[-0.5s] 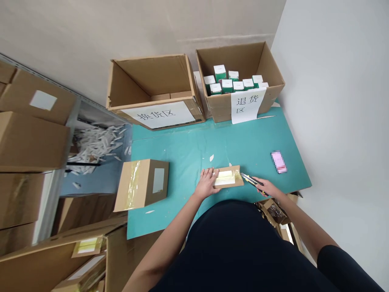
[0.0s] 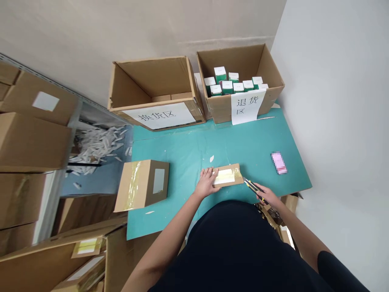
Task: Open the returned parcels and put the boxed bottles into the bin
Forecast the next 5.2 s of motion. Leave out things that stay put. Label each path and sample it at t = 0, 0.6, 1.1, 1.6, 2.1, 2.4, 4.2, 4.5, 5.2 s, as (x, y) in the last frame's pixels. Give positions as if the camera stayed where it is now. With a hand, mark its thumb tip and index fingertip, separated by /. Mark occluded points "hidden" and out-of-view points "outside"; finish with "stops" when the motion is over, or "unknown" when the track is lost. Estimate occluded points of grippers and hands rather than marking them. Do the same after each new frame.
small taped cardboard parcel: (226, 176) (227, 178) (226, 178) (227, 177) (227, 175) (225, 177) (230, 175) (227, 163) (227, 162)
yellow and black utility knife: (253, 187) (252, 183) (253, 186) (255, 187) (261, 170) (259, 171) stops
left hand: (219, 187)/(219, 170) (219, 189)/(219, 172) (219, 189)/(219, 172) (219, 188)/(219, 171) (221, 188)/(219, 170) (218, 187)/(205, 172) (213, 182)/(213, 178) (217, 175)/(211, 166) (214, 170)/(213, 166)
right hand: (255, 191)/(253, 183) (253, 186)/(252, 178) (254, 189)/(252, 180) (259, 192)/(257, 184) (260, 176)/(262, 169) (259, 176)/(263, 170) (244, 177)/(243, 174) (246, 164)/(245, 161) (257, 177)/(259, 175)

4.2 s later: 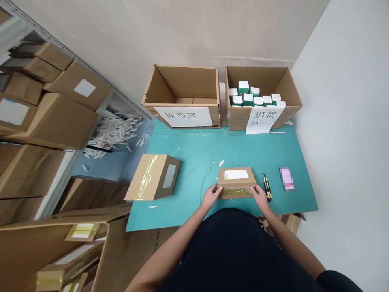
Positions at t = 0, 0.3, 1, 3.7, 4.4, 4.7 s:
small taped cardboard parcel: (237, 182) (236, 170) (236, 170) hidden hidden hidden
yellow and black utility knife: (267, 187) (267, 187) (264, 186) (234, 170) (244, 170) (257, 169)
left hand: (221, 187)/(220, 183) (225, 180)/(220, 170) (223, 175)/(221, 171) unknown
right hand: (251, 188)/(250, 184) (254, 174)/(253, 171) (263, 189)/(264, 188) (245, 170)/(234, 169) (258, 170)/(247, 170) (273, 171)/(259, 169)

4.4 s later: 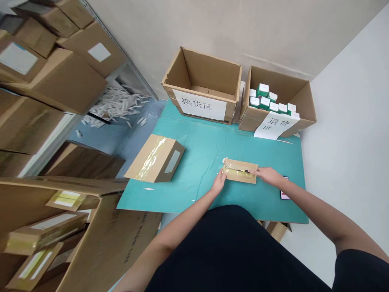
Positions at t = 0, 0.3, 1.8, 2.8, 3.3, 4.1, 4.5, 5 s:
yellow and black utility knife: (250, 172) (261, 173) (264, 176) (263, 184) (261, 184) (262, 185) (262, 182) (260, 187)
right hand: (261, 175)/(250, 173) (275, 178)/(262, 174) (275, 179)/(262, 176) (264, 186)/(263, 179) (262, 186)/(262, 179) (262, 187)/(262, 180) (264, 189)/(262, 179) (261, 193)/(261, 184)

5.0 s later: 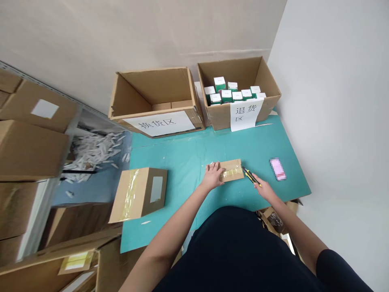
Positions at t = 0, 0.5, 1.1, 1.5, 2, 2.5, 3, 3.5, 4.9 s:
yellow and black utility knife: (252, 178) (255, 180) (252, 176) (252, 177) (253, 180) (254, 181) (254, 187) (259, 180) (251, 180)
right hand: (254, 183)/(252, 174) (257, 184)/(256, 176) (253, 179)/(252, 172) (253, 180)/(251, 172) (254, 184)/(253, 175) (257, 188)/(253, 176) (258, 195)/(253, 182) (261, 188)/(260, 177) (252, 188)/(252, 177)

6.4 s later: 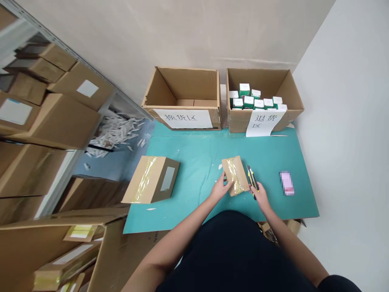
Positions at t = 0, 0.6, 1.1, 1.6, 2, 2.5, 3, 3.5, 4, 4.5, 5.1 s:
small taped cardboard parcel: (235, 175) (236, 175) (239, 182) (239, 186) stops
yellow and black utility knife: (252, 180) (248, 154) (262, 180) (266, 194) (265, 196) (264, 196) (264, 200) (267, 199) (264, 198) (266, 198) (265, 203)
left hand: (231, 181)/(227, 171) (234, 197)/(235, 181) (221, 186)/(224, 171) (229, 197)/(235, 179) stops
right hand: (251, 185)/(251, 183) (248, 158)/(248, 157) (259, 186)/(260, 185) (264, 200)/(266, 194) (265, 204)/(266, 192) (264, 202)/(265, 190) (263, 208)/(264, 195) (266, 206)/(266, 194) (262, 204)/(265, 193) (265, 206)/(265, 193) (264, 210)/(265, 197)

